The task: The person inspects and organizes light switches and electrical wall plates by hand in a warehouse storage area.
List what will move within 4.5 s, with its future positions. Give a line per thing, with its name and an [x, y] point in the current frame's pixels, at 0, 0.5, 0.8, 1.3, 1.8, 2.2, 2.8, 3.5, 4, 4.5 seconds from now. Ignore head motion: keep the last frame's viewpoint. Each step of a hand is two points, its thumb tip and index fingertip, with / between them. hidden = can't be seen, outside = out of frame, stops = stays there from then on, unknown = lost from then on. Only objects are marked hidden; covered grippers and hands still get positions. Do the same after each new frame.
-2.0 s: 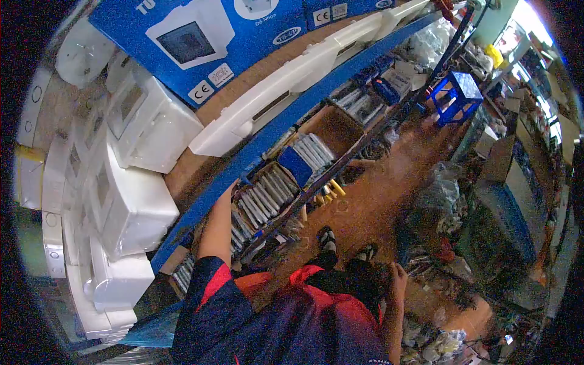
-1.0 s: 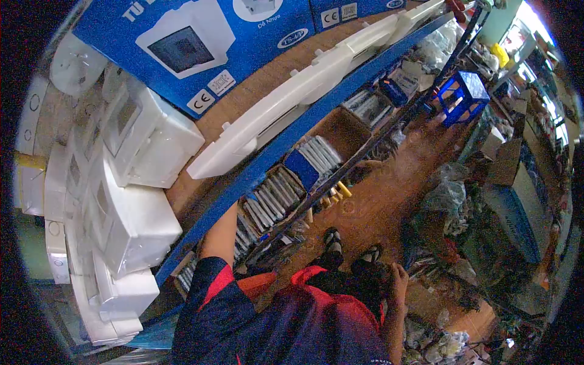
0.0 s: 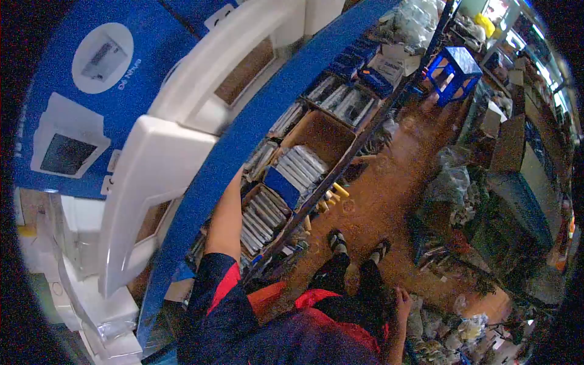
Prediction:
white switch and socket plate: hidden hidden hidden hidden hidden hidden [327, 290] [380, 320] [418, 269] [418, 282]
dark patterned cleaning rag: [390, 304] [390, 304] [389, 303] [385, 302] [382, 298] [388, 294] [403, 268] [395, 306] [425, 278] [424, 290]
left hand: [235, 156]/[233, 157] [229, 156]/[228, 153] [237, 150]/[232, 152] [233, 151]/[232, 152] [239, 149]/[234, 151] [232, 152]/[226, 151] [320, 319]/[320, 327] [387, 345]/[387, 345] [230, 197]/[226, 193] [235, 222]/[233, 218]
right hand: [397, 290]/[396, 290] [399, 288]/[395, 289] [396, 289]/[397, 287] [394, 287]/[391, 288] [389, 283]/[390, 283] [396, 277]/[392, 280] [419, 250]/[399, 247] [396, 298]/[392, 287] [435, 253]/[431, 249] [441, 263]/[428, 264]

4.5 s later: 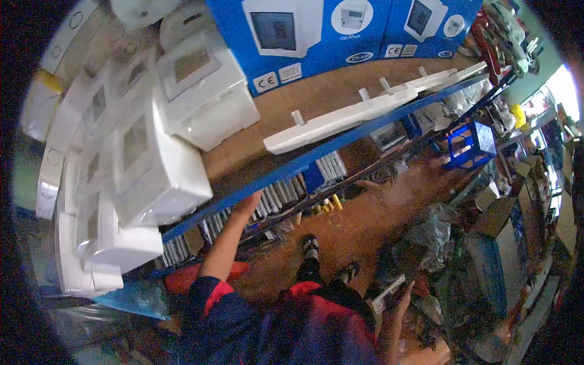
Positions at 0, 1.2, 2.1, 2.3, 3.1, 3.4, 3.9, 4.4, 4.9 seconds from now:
white switch and socket plate: [388, 295] [370, 272] [356, 279] [350, 286] [355, 303] [351, 292] [323, 267] [316, 265] [348, 288]
switch plate in clear plastic bag: hidden [271, 208] [265, 187] stops
dark patterned cleaning rag: [391, 304] [390, 277] [379, 280] [375, 285] [383, 294] [377, 282] [351, 266] [348, 264] [367, 264]
left hand: [257, 183]/[256, 179] [257, 222]/[252, 216] [331, 281]/[336, 261] [352, 303]/[355, 285] [353, 305]/[358, 295] [351, 300]/[356, 288] [316, 265]/[321, 258] [309, 264]/[311, 261] [343, 290]/[342, 284]
right hand: [412, 284]/[400, 283] [399, 271]/[392, 267] [372, 279]/[383, 271] [370, 280]/[378, 274] [379, 291]/[382, 276] [377, 279]/[377, 269] [349, 269]/[352, 254] [345, 269]/[350, 242] [367, 264]/[367, 249]

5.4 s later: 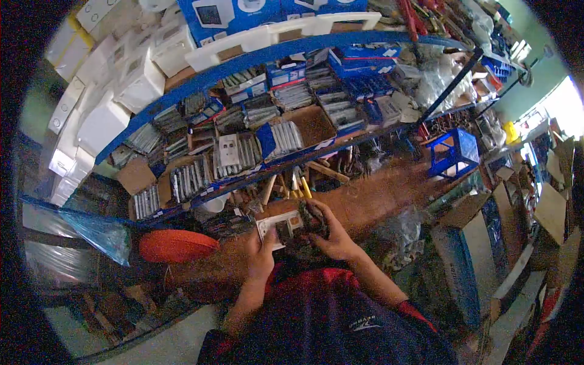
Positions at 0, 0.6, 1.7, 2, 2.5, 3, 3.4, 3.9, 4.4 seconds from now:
white switch and socket plate: [280, 230] [288, 229] [265, 186] [261, 183] [250, 177] [245, 191] [225, 175] [233, 190] [216, 184]
dark patterned cleaning rag: [309, 225] [344, 219] [269, 196] [268, 193] [288, 182] [248, 193] [279, 165] [223, 180] [264, 183]
left hand: [271, 230]/[272, 222] [272, 233]/[271, 227] [263, 197]/[261, 181] [256, 191]/[259, 177] [230, 185]/[241, 176] [224, 190]/[240, 180] [194, 178]/[218, 164] [201, 193]/[224, 180] [187, 187]/[212, 172]
right hand: [312, 235]/[310, 202] [348, 213]/[337, 207] [273, 206]/[278, 187] [269, 199]/[274, 187] [286, 183]/[296, 162] [246, 193]/[256, 188] [285, 159]/[287, 152] [234, 201]/[223, 182] [267, 180]/[268, 166]

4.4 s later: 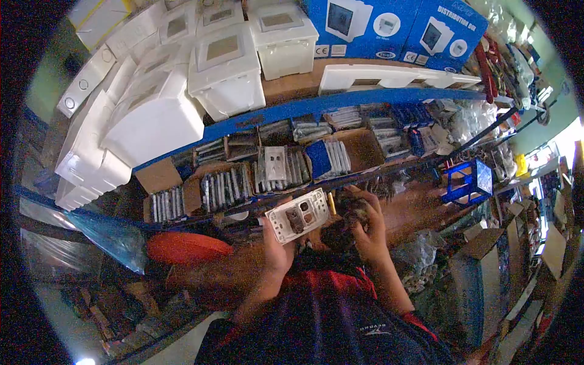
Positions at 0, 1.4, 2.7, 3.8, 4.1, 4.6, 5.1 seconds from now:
white switch and socket plate: [297, 216] [322, 235] [313, 235] [353, 186] [358, 187] [354, 167] [328, 183]
switch plate in clear plastic bag: [275, 163] [275, 163] [275, 163] [273, 163] [276, 164] [284, 189] [289, 212]
dark patterned cleaning rag: [348, 219] [347, 239] [335, 231] [359, 215] [364, 216] [356, 207] [337, 222]
left hand: [261, 217]/[289, 201] [291, 233]/[297, 227] [297, 240]/[297, 230] [278, 176]/[261, 172] [278, 176]/[260, 168] [273, 195]/[275, 192] [270, 210]/[260, 217]
right hand: [350, 217]/[354, 202] [345, 237]/[350, 226] [333, 230]/[334, 226] [360, 193]/[357, 193] [365, 194]/[361, 195] [360, 177]/[355, 177] [339, 189]/[333, 191]

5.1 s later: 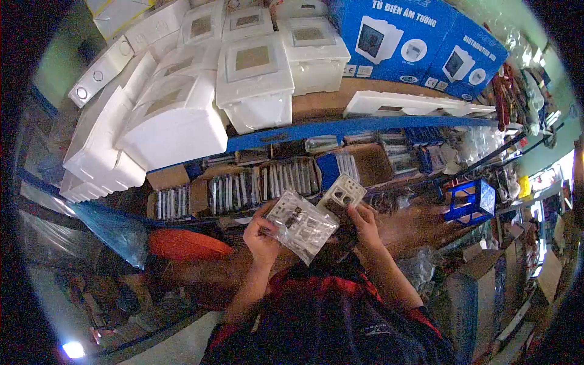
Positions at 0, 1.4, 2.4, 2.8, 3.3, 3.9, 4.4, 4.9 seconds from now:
white switch and socket plate: [340, 200] [300, 177] stops
switch plate in clear plastic bag: [300, 224] [295, 235] [290, 235] [286, 238] [286, 242] [289, 243] [285, 241] [278, 242]
dark patterned cleaning rag: [345, 237] [319, 267] [314, 271] [311, 271] [312, 274] [307, 276] [304, 275] [288, 261]
left hand: [282, 222]/[271, 228] [289, 249]/[275, 244] [273, 238]/[274, 229] [275, 240]/[274, 226] [274, 239]/[276, 227] [274, 238]/[277, 236] [287, 246]/[280, 227] [296, 264]/[295, 247]
right hand: [350, 205]/[343, 206] [308, 245]/[306, 238] [311, 244]/[306, 237] [305, 248]/[304, 241] [312, 241]/[312, 236] [311, 237]/[316, 241] [322, 227]/[324, 223] [284, 249]/[281, 237]

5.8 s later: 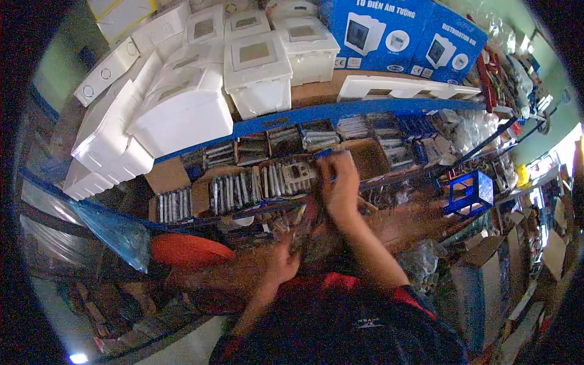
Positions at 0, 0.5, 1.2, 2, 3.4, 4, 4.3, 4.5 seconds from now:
switch plate in clear plastic bag: [290, 230] [284, 221] [283, 218] [297, 245] [302, 222] [293, 220] [293, 219] [301, 222]
dark patterned cleaning rag: [317, 205] [295, 203] [340, 215] [295, 221] [330, 219] [317, 224] [317, 223] [325, 223]
left hand: [296, 251]/[293, 233] [286, 231]/[285, 216] [280, 226]/[276, 212] [300, 251]/[303, 240] [301, 228]/[297, 216] [295, 223]/[288, 214] stops
right hand: [324, 165]/[327, 165] [298, 230]/[288, 217] [342, 203]/[342, 198] [303, 225]/[300, 210] [325, 221]/[325, 210] [312, 223]/[312, 216] [315, 232]/[313, 210] [321, 227]/[320, 211]

